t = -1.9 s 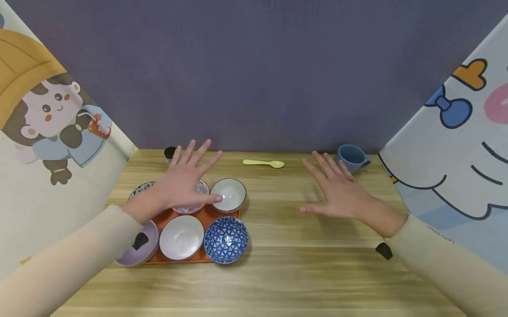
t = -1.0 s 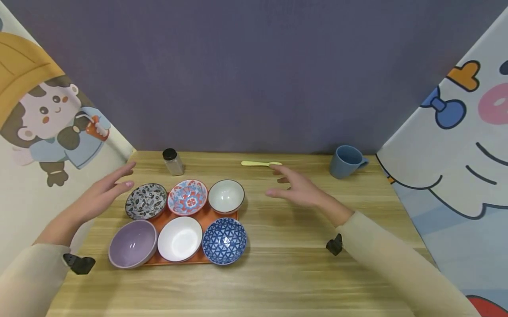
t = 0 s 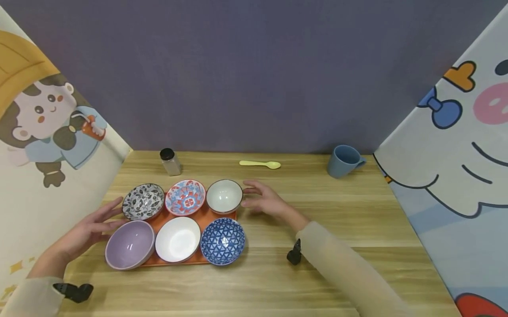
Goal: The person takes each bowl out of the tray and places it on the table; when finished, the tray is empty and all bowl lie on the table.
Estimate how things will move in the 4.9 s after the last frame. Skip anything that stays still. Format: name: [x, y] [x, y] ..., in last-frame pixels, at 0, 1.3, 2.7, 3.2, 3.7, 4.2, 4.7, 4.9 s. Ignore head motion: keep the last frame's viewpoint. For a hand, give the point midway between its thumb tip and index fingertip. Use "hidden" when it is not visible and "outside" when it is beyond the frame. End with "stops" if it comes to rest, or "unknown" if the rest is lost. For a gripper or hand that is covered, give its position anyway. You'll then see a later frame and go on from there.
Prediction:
white bowl with brown rim: [224, 196] [224, 196] [230, 193] [237, 188] [246, 185] [263, 184] [286, 188] [298, 188]
red and blue floral bowl: [185, 197] [185, 197] [190, 197] [192, 197] [192, 198] [192, 198] [199, 198] [201, 198]
black and white leaf-patterned bowl: [144, 202] [144, 202] [151, 200] [152, 201] [151, 202] [150, 203] [157, 203] [160, 204]
left hand: [118, 211] [120, 215] [123, 216] [124, 216] [126, 207] [131, 206] [138, 208] [141, 208]
right hand: [244, 193] [238, 194] [246, 190] [254, 186] [264, 183] [282, 183] [307, 187] [320, 189]

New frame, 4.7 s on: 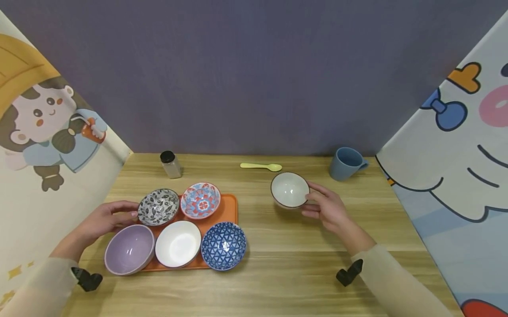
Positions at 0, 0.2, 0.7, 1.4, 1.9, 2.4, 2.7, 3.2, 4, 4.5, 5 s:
white bowl with brown rim: [290, 191] [302, 192] [328, 192] [369, 200] [380, 206] stops
black and white leaf-patterned bowl: [158, 207] [161, 207] [163, 207] [168, 207] stops
right hand: [310, 190] [323, 192] [349, 194] [391, 204] [403, 211] stops

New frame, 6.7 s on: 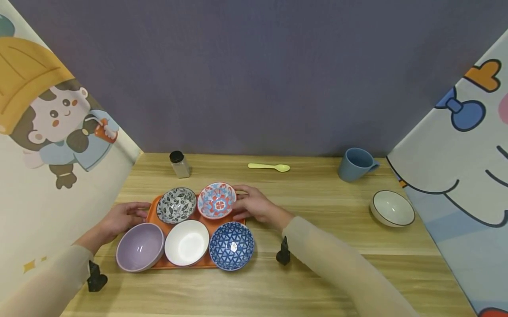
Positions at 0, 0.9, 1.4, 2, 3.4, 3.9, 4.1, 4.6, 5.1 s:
red and blue floral bowl: [217, 201] [225, 196] [245, 185] [294, 183] [337, 205] stops
right hand: [233, 198] [243, 192] [264, 181] [316, 180] [360, 210] [360, 213] [360, 213] [369, 209] [334, 186]

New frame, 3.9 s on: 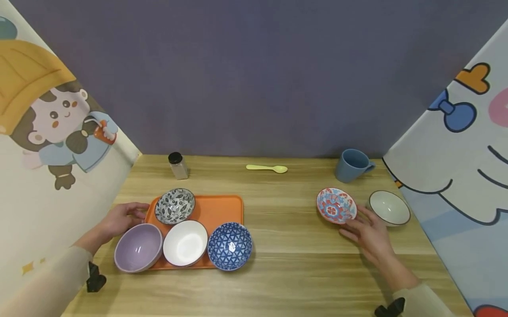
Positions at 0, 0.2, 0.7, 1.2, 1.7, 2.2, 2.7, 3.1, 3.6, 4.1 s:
right hand: [357, 213] [356, 213] [365, 209] [331, 186] [268, 182] [222, 185] [200, 191] [193, 195] [190, 197] [189, 198]

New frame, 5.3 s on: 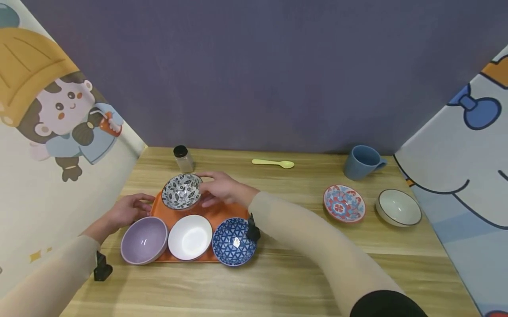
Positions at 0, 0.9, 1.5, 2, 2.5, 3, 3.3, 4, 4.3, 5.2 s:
black and white leaf-patterned bowl: [183, 192] [221, 168] [260, 174] [278, 183] [283, 191] [285, 199] stops
right hand: [197, 183] [238, 163] [279, 171] [299, 182] [302, 193] [305, 200] [307, 202] [309, 204] [310, 205] [287, 219]

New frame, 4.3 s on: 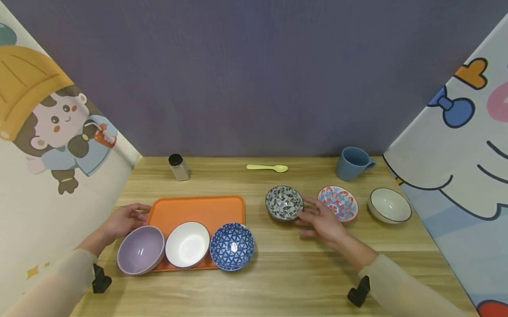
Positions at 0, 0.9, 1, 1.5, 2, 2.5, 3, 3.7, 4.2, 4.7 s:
blue triangle-patterned bowl: [232, 247] [232, 247] [232, 247] [232, 247] [233, 244] [233, 246] [232, 246] [233, 245] [235, 239] [264, 225]
right hand: [305, 206] [283, 220] [277, 225] [253, 237] [245, 241] [246, 244] [247, 241] [248, 237] [253, 231] [284, 218]

